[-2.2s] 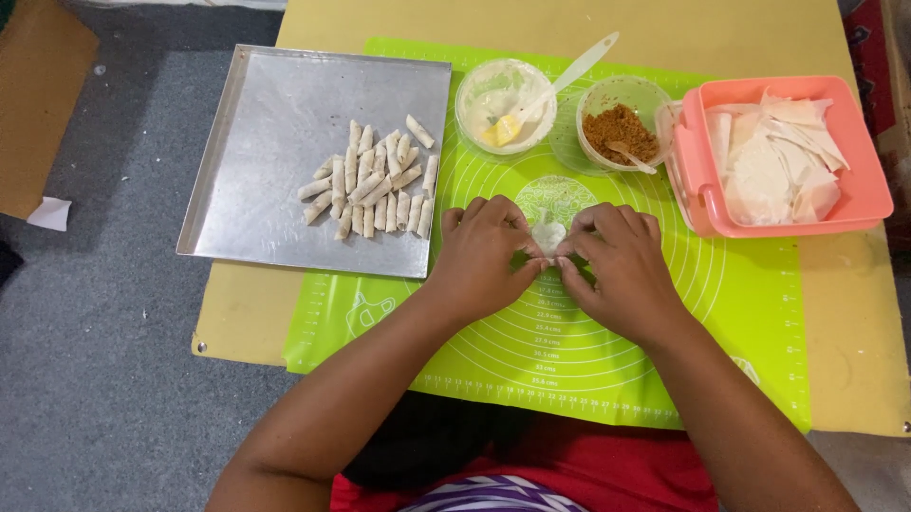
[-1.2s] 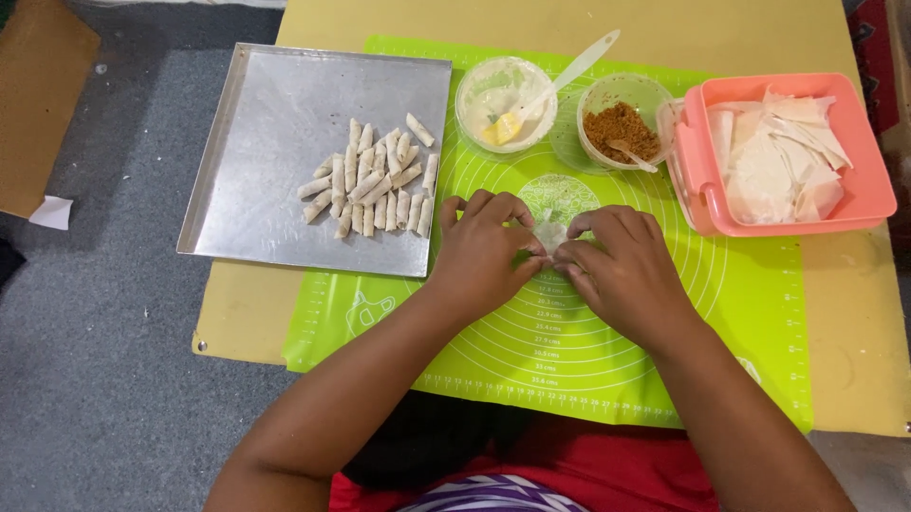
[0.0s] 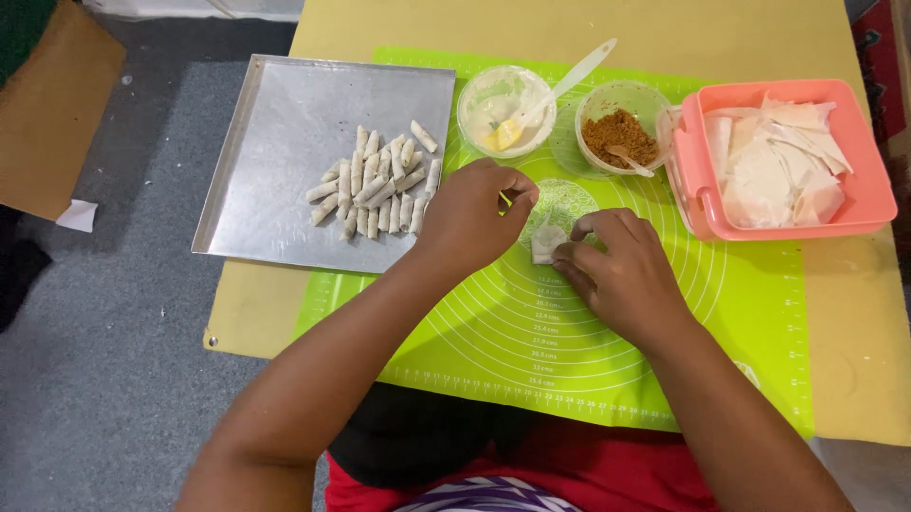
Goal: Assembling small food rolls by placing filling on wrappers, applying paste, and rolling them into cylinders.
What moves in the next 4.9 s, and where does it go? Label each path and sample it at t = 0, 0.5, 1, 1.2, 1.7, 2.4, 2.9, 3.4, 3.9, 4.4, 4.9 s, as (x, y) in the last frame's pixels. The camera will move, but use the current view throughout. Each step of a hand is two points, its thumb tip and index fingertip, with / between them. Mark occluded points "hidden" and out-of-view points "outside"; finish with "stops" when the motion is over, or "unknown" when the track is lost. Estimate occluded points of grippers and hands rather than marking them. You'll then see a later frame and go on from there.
left hand: (530, 197)/(530, 196) (546, 216)/(538, 218) (541, 212)/(540, 214) (539, 210)/(542, 208) (542, 209)/(544, 208) (533, 256)/(536, 244) (536, 249)/(525, 252) (532, 249)/(533, 243) (538, 248)/(530, 245) (538, 247)/(531, 239) (533, 243)/(531, 232)

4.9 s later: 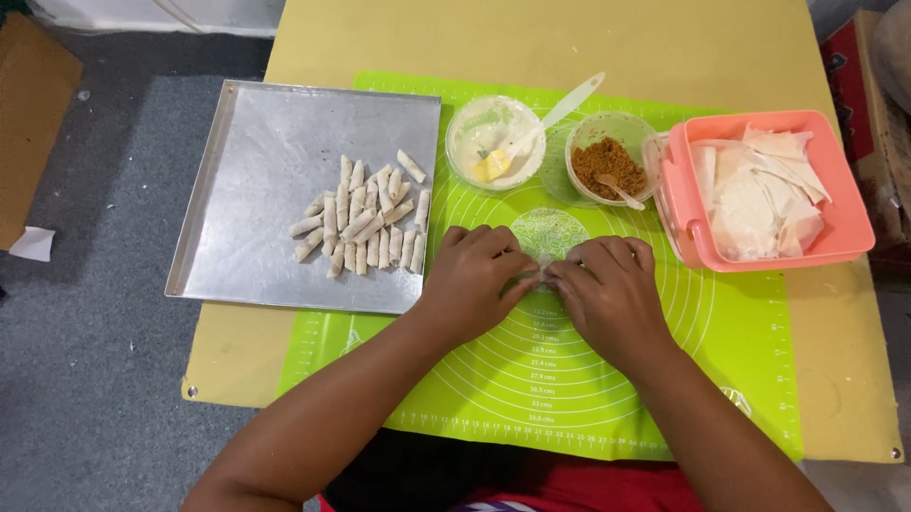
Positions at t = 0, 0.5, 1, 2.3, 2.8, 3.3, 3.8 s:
small filled wrapper roll: (542, 273) (545, 269) (546, 265) (547, 262) (546, 259) (548, 252) (554, 238)
left hand: (531, 279)/(528, 267) (537, 269)/(524, 266) (536, 268)/(528, 261) (538, 266)/(528, 259) (532, 254)/(528, 256) (538, 257)/(524, 252) (535, 249)/(534, 245)
right hand: (558, 278)/(554, 270) (560, 275)/(557, 266) (562, 273)/(558, 261) (568, 265)/(560, 261) (572, 263)/(567, 261) (564, 259)/(557, 246) (590, 243)/(571, 228)

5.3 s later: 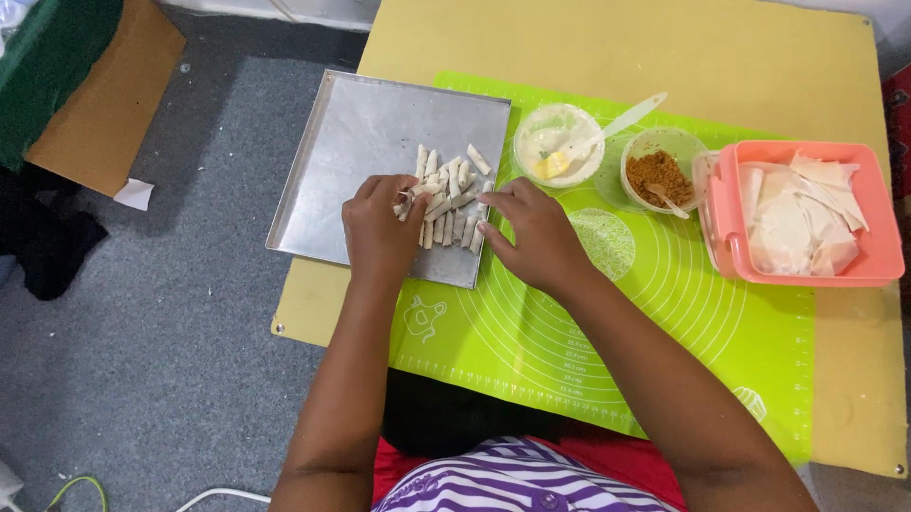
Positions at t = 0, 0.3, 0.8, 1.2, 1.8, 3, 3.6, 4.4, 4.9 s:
triangular white wrapper: hidden hidden hidden (778, 219) (817, 193) (617, 230) (617, 221) (594, 268) (596, 267)
left hand: (424, 193)/(413, 179) (427, 195)/(413, 187) (638, 230)/(637, 202) (762, 277)/(755, 215) (742, 229)/(735, 182) (615, 223)/(608, 209) (584, 210)/(593, 198) (567, 201)/(563, 184) (572, 251)/(576, 232)
right hand: (486, 226)/(482, 202) (486, 240)/(485, 224) (707, 202)/(707, 197) (764, 228)/(762, 198) (855, 185)/(845, 191) (623, 220)/(617, 221) (637, 223)/(637, 219) (625, 265)/(622, 247) (623, 276)/(618, 262)

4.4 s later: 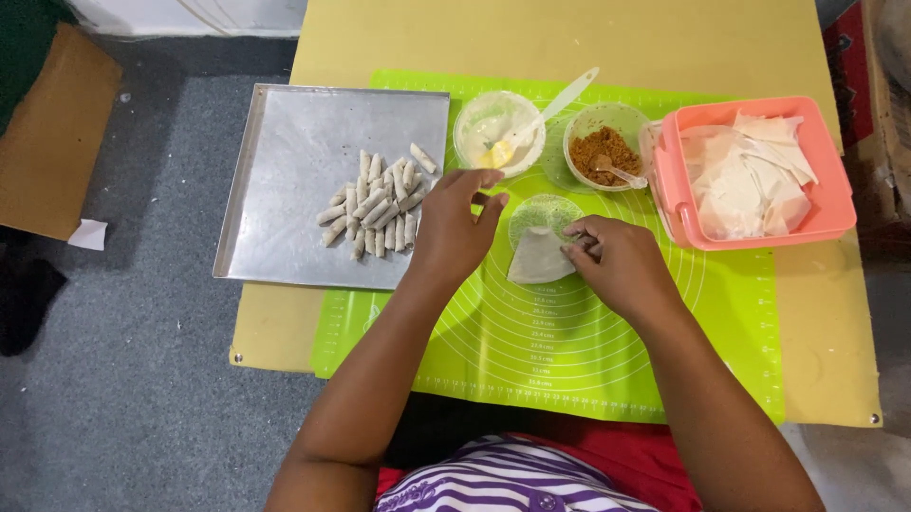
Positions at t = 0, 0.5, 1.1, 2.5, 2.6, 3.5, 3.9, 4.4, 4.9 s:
pastry brush with yellow bristles: (539, 119) (539, 119) (539, 119) (583, 160) (590, 163) (621, 191) (599, 199) (602, 191) (591, 192)
clear tub of white paste: (498, 134) (498, 134) (498, 134) (503, 162) (499, 159) (499, 136) stops
left hand: (503, 194)/(498, 176) (518, 243)/(521, 224) (524, 244)/(525, 229) (459, 169)/(455, 142) (451, 169)/(448, 141) (463, 174)/(440, 151) (524, 239)/(500, 239) stops
right hand: (574, 250)/(570, 232) (573, 262)/(568, 248) (568, 239)/(553, 231) (611, 145)/(591, 139) (625, 145)/(605, 141) (661, 162)/(635, 170) (631, 173)/(610, 183) (633, 168)/(613, 177) (616, 169)/(602, 176)

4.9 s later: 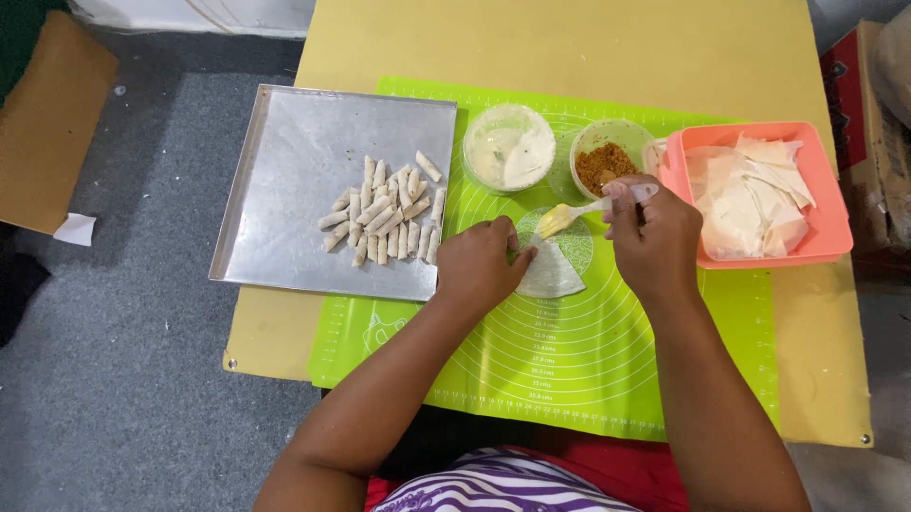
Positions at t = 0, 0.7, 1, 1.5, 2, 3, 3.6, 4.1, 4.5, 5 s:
pastry brush with yellow bristles: (598, 206) (608, 198) (597, 209) (616, 200) (611, 207) (633, 143) (546, 125) stops
left hand: (529, 251)/(509, 250) (527, 252)/(509, 248) (528, 253)/(508, 250) (528, 250)/(508, 250) (529, 252)/(509, 254) (526, 237)/(505, 256) (526, 223)/(512, 203) (569, 213)/(562, 195) (580, 226)/(573, 183) (581, 236)/(579, 193)
right hand: (627, 185)/(611, 191) (633, 180)/(616, 187) (625, 189)/(610, 197) (646, 178)/(626, 187) (644, 182)/(624, 192) (682, 120)/(647, 132) (610, 116)/(599, 96) (646, 203)/(656, 197) (656, 197)/(660, 197) (663, 176)/(668, 188)

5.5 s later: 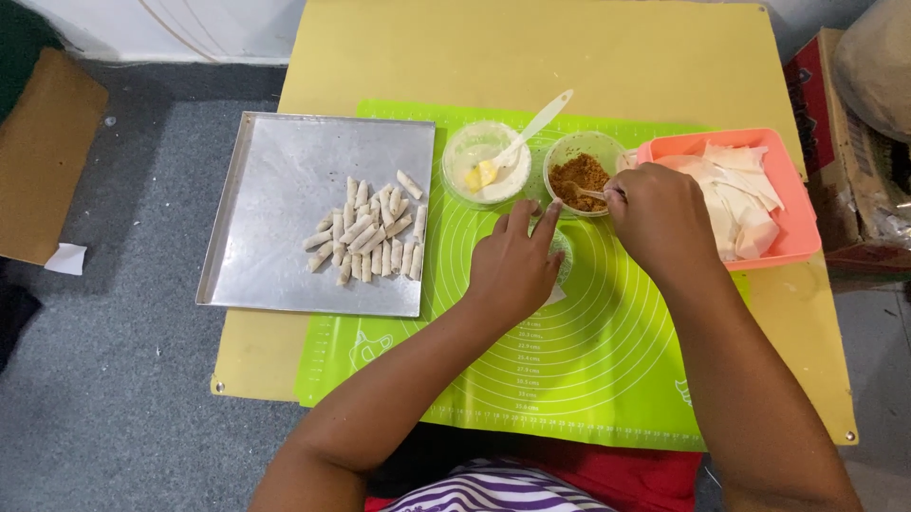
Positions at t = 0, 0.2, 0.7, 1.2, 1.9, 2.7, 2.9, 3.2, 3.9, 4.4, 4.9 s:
small clear plastic spoon: (591, 193) (591, 201) (583, 205) (591, 200) (586, 201) (571, 232) (560, 269) (559, 287) (553, 284) (551, 299) (554, 293)
left hand: (560, 253)/(554, 207) (559, 253)/(553, 207) (559, 254)/(553, 208) (559, 254)/(553, 208) (560, 256)/(554, 209) (498, 254)/(489, 239) (493, 272)/(488, 260) (499, 283)/(492, 272) stops
right hand: (619, 185)/(617, 199) (620, 198)/(620, 211) (609, 206)/(610, 209) (612, 206)/(607, 202) (609, 207)/(601, 199) (611, 240)/(605, 227) (593, 269)/(588, 259) (587, 291)/(584, 279) (579, 286)/(575, 278) (578, 305)/(571, 299) (580, 299)/(573, 295)

